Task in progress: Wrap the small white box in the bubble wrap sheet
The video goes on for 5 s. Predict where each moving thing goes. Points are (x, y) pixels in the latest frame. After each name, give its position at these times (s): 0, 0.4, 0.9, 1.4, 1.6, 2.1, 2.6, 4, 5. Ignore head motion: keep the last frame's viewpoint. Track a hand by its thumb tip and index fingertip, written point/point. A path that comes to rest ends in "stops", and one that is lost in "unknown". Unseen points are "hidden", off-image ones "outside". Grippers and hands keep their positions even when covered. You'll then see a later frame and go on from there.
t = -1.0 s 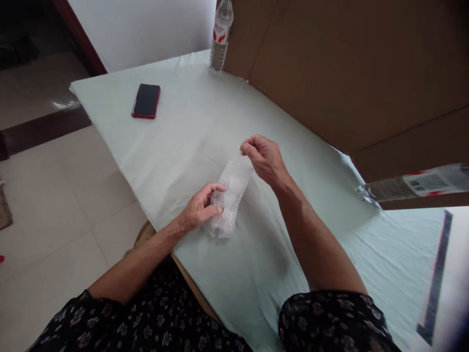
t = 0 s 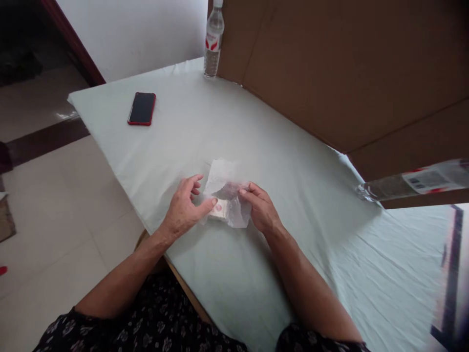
small white box with red logo: (218, 209) (218, 207) (222, 198) (222, 198) (222, 198) (284, 205) (287, 206) (230, 198) (218, 198)
bubble wrap sheet: (228, 194) (222, 189) (224, 184) (221, 199) stops
left hand: (213, 198)/(203, 177) (196, 182)/(195, 187) (204, 188)/(208, 167) (203, 211)/(206, 202) (217, 217)/(217, 183) (220, 227)/(215, 191) (220, 214)/(216, 183) (206, 223)/(198, 185) (198, 230)/(208, 223)
right hand: (238, 190)/(237, 193) (245, 182)/(246, 189) (245, 195)/(248, 178) (240, 221)/(237, 222) (227, 209)/(227, 186) (279, 207)/(288, 193) (226, 217)/(228, 191) (233, 207)/(234, 186) (220, 207)/(220, 186)

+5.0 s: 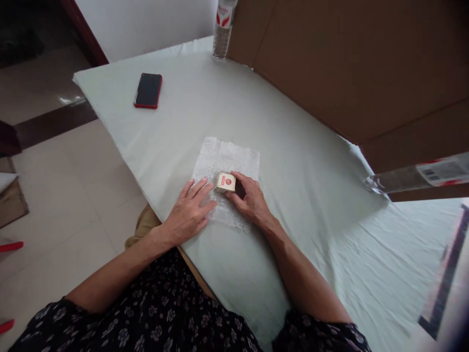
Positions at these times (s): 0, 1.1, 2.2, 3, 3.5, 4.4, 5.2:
small white box with red logo: (225, 183) (228, 187) hidden hidden (231, 190) hidden hidden
bubble wrap sheet: (225, 183) (230, 172) (228, 171) (233, 169) (239, 179) (235, 173) (230, 175)
left hand: (205, 213)/(214, 207) (222, 183)/(219, 187) (206, 181)/(202, 171) (212, 180)/(208, 183) (223, 188)/(225, 191) (226, 192)/(226, 194) (221, 191)/(227, 180)
right hand: (226, 192)/(227, 172) (233, 184)/(237, 189) (222, 192)/(217, 187) (219, 195)/(216, 186) (256, 198)/(257, 185) (236, 185)/(246, 166) (240, 193)/(236, 166)

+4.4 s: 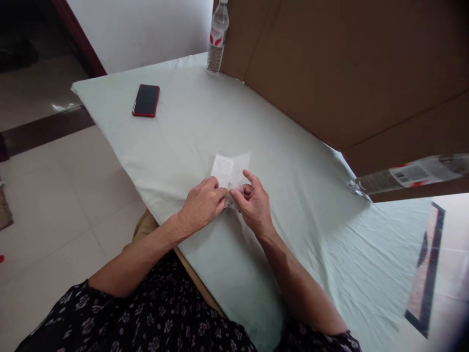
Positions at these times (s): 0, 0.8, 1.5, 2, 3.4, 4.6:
bubble wrap sheet: (230, 178) (226, 179) (226, 179) (225, 179) (223, 196) (223, 194)
left hand: (223, 196)/(223, 198) (218, 195)/(223, 184) (221, 196)/(231, 193) (222, 196)/(231, 193) (216, 205)/(221, 189) (222, 193)/(225, 191)
right hand: (232, 189)/(241, 171) (236, 196)/(231, 171) (244, 184)/(245, 174) (223, 172)/(227, 172) (225, 199)/(220, 190) (219, 201)/(218, 186)

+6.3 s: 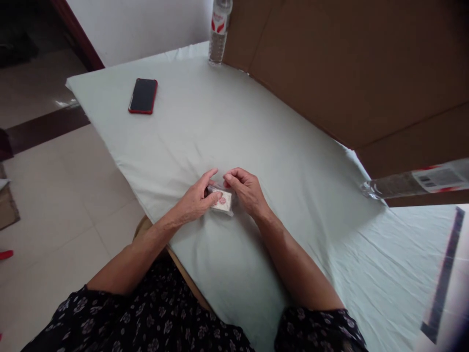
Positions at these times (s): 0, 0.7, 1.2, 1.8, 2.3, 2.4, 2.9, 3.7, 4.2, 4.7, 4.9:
small white box with red logo: (222, 200) (219, 202) (221, 199) (231, 191) (232, 190) (232, 191) (222, 188) (210, 186) stops
bubble wrap sheet: (221, 198) (219, 201) (220, 199) (228, 191) (229, 190) (229, 191) (219, 188) (209, 186) stops
left hand: (220, 193)/(218, 170) (214, 194)/(220, 179) (214, 192)/(219, 178) (200, 206)/(196, 185) (204, 171)/(208, 154) (205, 170)/(206, 155) (181, 185)/(177, 165) (202, 195)/(203, 163) (205, 195)/(204, 165) stops
right hand: (225, 175)/(226, 181) (223, 193)/(216, 195) (222, 213)/(226, 182) (227, 200)/(235, 173) (228, 206)/(245, 167) (227, 206)/(244, 168) (220, 198)/(231, 168) (213, 201)/(226, 166) (215, 197)/(223, 169) (216, 196)/(221, 172) (219, 189)/(215, 182)

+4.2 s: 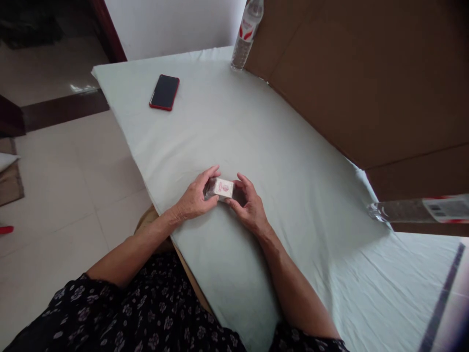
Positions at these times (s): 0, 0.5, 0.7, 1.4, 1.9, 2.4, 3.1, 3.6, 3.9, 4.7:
small white box with red logo: (224, 190) (223, 188) (223, 190) (224, 190) (226, 189) (225, 200) (222, 204) (224, 203) (226, 199) (233, 192)
bubble wrap sheet: (222, 190) (222, 188) (222, 189) (223, 191) (225, 187) (229, 188) (226, 188) (234, 186) (236, 185) (228, 191)
left hand: (215, 197)/(219, 166) (215, 197)/(220, 167) (215, 197)/(221, 167) (215, 197)/(225, 168) (222, 196)/(221, 166) (218, 204)/(223, 167) (218, 192)/(226, 175) (218, 192)/(227, 172) (223, 192)/(220, 174) (199, 169)/(199, 165)
right hand: (225, 200)/(236, 173) (227, 199)/(234, 176) (232, 192)/(228, 185) (233, 179)/(229, 182) (239, 170)/(236, 177) (252, 148)/(246, 157) (257, 159)/(256, 170) (249, 179)/(244, 188) (255, 172)/(250, 181) (277, 178)/(282, 169)

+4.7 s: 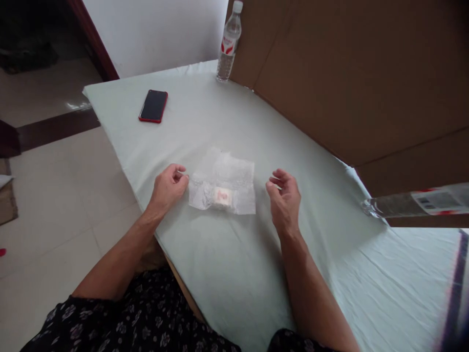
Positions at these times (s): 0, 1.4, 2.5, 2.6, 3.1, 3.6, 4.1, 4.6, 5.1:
small white box with red logo: (224, 198) (230, 200) (284, 212) (284, 212) (284, 212) (284, 212) (281, 210) (223, 197) (214, 198)
left hand: (188, 177)/(188, 173) (210, 222)/(211, 187) (210, 224)/(212, 191) (209, 223)/(212, 190) (216, 207)/(223, 187) (209, 209)/(213, 188) (208, 220)/(209, 192) (205, 221)/(203, 188) (205, 222)/(204, 188)
right hand: (265, 181)/(269, 172) (233, 207)/(234, 188) (275, 218)/(282, 200) (255, 219)/(256, 201) (217, 210)/(219, 190) (215, 209)/(219, 190) (276, 213)/(283, 197) (223, 203)/(224, 184) (218, 206)/(216, 186)

